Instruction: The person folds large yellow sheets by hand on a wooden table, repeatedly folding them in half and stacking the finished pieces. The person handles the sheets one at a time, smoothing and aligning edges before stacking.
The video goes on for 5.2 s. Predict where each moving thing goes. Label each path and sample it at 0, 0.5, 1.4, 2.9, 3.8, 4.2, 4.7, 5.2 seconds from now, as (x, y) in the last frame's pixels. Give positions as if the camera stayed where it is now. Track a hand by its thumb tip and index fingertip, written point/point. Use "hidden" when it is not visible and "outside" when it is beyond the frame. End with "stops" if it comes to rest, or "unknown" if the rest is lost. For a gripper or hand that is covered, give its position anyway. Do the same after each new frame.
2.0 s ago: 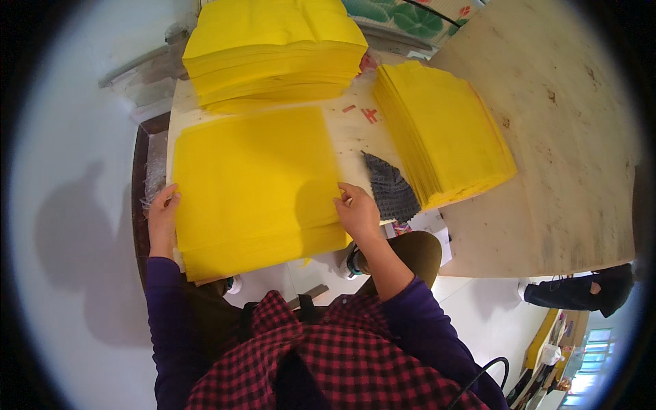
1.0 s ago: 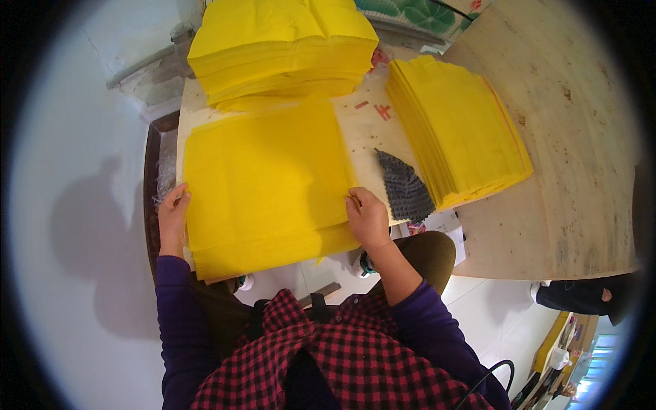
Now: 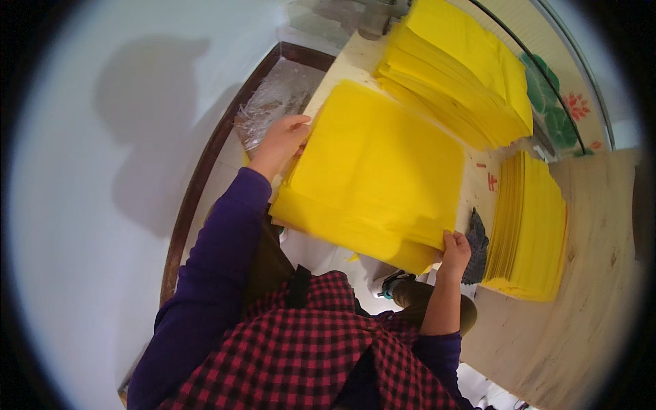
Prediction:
large yellow paper sheets: (374, 169) (377, 172) (375, 170) (373, 158) (376, 162) (377, 158) (374, 156) (372, 162)
left hand: (310, 126)/(310, 120) (317, 143)/(311, 124) (325, 146)/(325, 119) (335, 145)/(322, 118) (327, 135)/(316, 117) (324, 141)/(316, 125) (318, 144)/(314, 124) (316, 118)/(317, 119)
right hand: (448, 232)/(447, 233) (452, 228)/(450, 231) (337, 194)/(348, 162) (379, 165)/(390, 153) (326, 192)/(337, 166) (343, 183)/(354, 165) (364, 166)/(377, 151) (327, 188)/(337, 164)

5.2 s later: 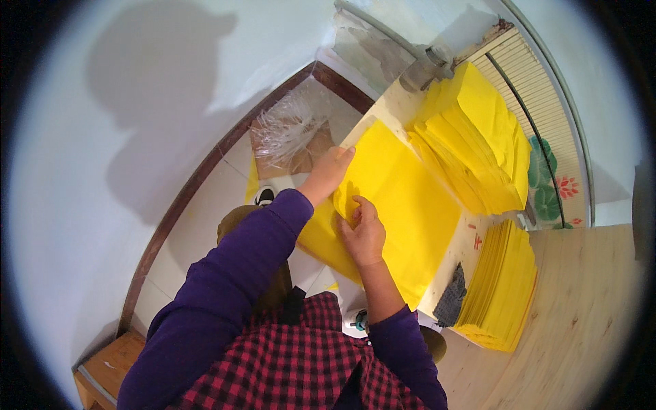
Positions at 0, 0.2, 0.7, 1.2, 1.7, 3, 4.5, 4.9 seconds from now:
left hand: (351, 154)/(348, 153) (353, 167)/(345, 153) (348, 179)/(351, 145) (347, 168)/(343, 151) (348, 153)/(347, 155) (336, 168)/(337, 166) (340, 180)/(344, 153) (335, 179)/(341, 155)
right hand: (343, 220)/(357, 200) (352, 224)/(368, 208) (365, 268)/(362, 262) (347, 231)/(358, 216) (346, 208)/(350, 202) (345, 220)/(348, 215) (439, 271)/(433, 264) (431, 267)/(431, 262)

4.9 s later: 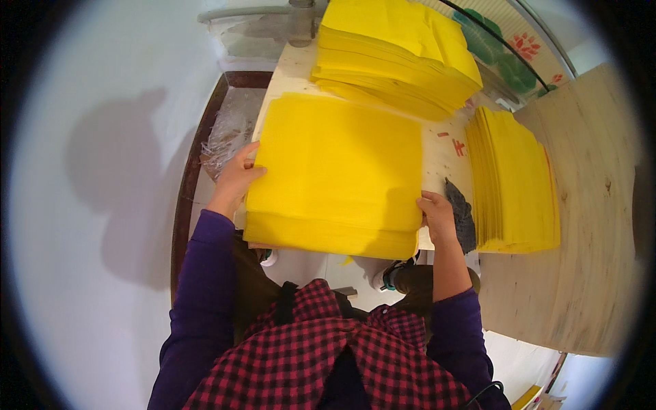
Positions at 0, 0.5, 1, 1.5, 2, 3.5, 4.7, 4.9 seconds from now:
left hand: (264, 169)/(261, 144) (265, 162)/(261, 133) (256, 146)/(251, 132) (255, 116)/(267, 113) (275, 126)/(273, 114) (272, 130)/(276, 128) (248, 198)/(249, 187) (251, 202)/(251, 190)
right hand: (419, 198)/(419, 193) (416, 193)/(419, 183) (424, 185)/(431, 175) (422, 175)/(425, 166) (378, 143)/(378, 127) (375, 183)/(376, 166) (420, 220)/(422, 209) (421, 223)/(425, 211)

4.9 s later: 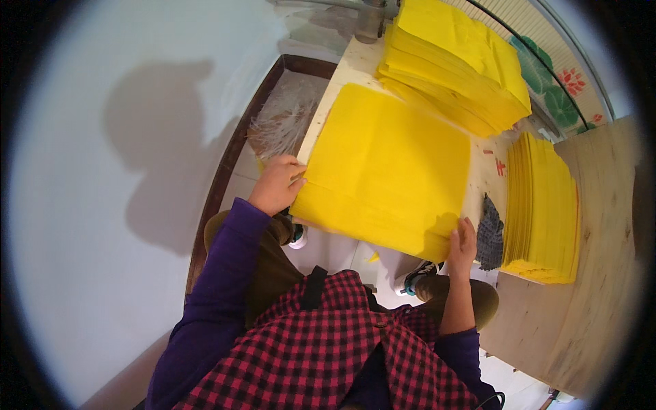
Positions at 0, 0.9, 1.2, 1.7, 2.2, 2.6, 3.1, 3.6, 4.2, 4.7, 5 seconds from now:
left hand: (301, 180)/(303, 169) (318, 222)/(341, 201) (324, 224)/(334, 186) (316, 165)/(316, 148) (324, 172)/(320, 152) (307, 153)/(311, 140) (302, 125)/(315, 123) (306, 131)/(316, 128) (310, 138)/(317, 133) (322, 228)/(345, 200) (312, 210)/(330, 188)
right hand: (456, 232)/(461, 221) (454, 234)/(463, 221) (472, 240)/(474, 230) (446, 243)/(458, 227) (443, 236)/(444, 224) (457, 232)/(462, 220) (461, 215)/(462, 205) (460, 213)/(461, 202) (462, 217)/(469, 204) (427, 254)/(429, 227) (440, 240)/(440, 226)

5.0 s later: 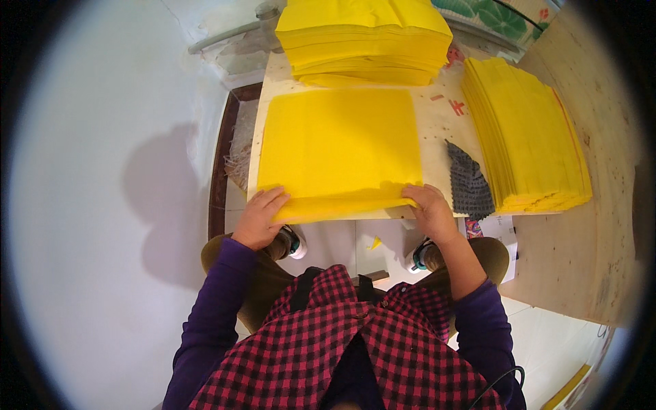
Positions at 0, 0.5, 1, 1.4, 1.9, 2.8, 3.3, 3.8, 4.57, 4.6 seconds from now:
large yellow paper sheets: (339, 156) (337, 145) (335, 143) (336, 143) (336, 142) (340, 139) (338, 139) (339, 140) stops
left hand: (279, 220)/(285, 195) (261, 188)/(262, 182) (260, 178)/(262, 175) (252, 174)/(258, 179) (256, 169)/(255, 181) (262, 162)/(258, 169) (261, 162)/(257, 169) (264, 162)/(259, 167) (350, 188)/(346, 159) (348, 187)/(343, 158)
right hand: (413, 206)/(406, 192) (410, 174)/(415, 173) (414, 167)/(414, 169) (415, 170)/(417, 172) (416, 167)/(418, 168) (441, 164)/(439, 158) (404, 187)/(421, 161) (362, 195)/(376, 161) (369, 190)/(379, 158) (369, 191)/(379, 159)

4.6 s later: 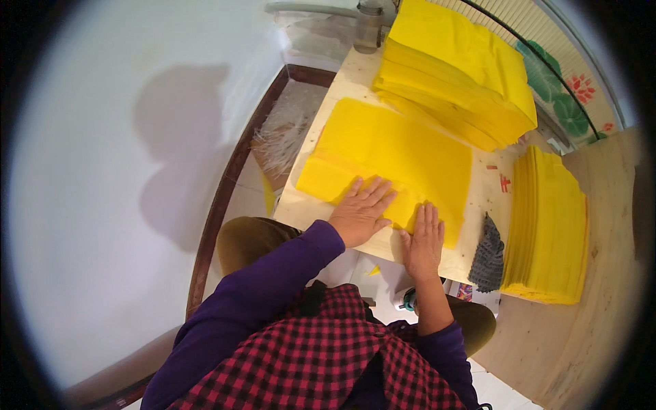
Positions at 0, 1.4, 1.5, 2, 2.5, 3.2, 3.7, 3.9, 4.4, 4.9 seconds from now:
large yellow paper sheets: (388, 170) (393, 171) (393, 169) (392, 168) (395, 169) (391, 172) (391, 171) (391, 171) (387, 170) (384, 184)
left hand: (386, 221)/(392, 192) (354, 199)/(353, 169) (342, 191)/(339, 161) (382, 200)/(385, 172) (321, 169)/(318, 144) (336, 129)/(323, 122) (337, 134)/(324, 119) (337, 136)/(324, 117) (336, 135)/(325, 109) (358, 133)/(382, 103)
right hand: (401, 231)/(424, 205) (416, 226)/(443, 205) (424, 227)/(451, 208) (390, 211)/(408, 186) (443, 226)/(464, 208) (451, 183)/(465, 181) (447, 179)/(458, 176) (445, 179)/(451, 175) (437, 183)/(446, 170) (441, 201)/(441, 187)

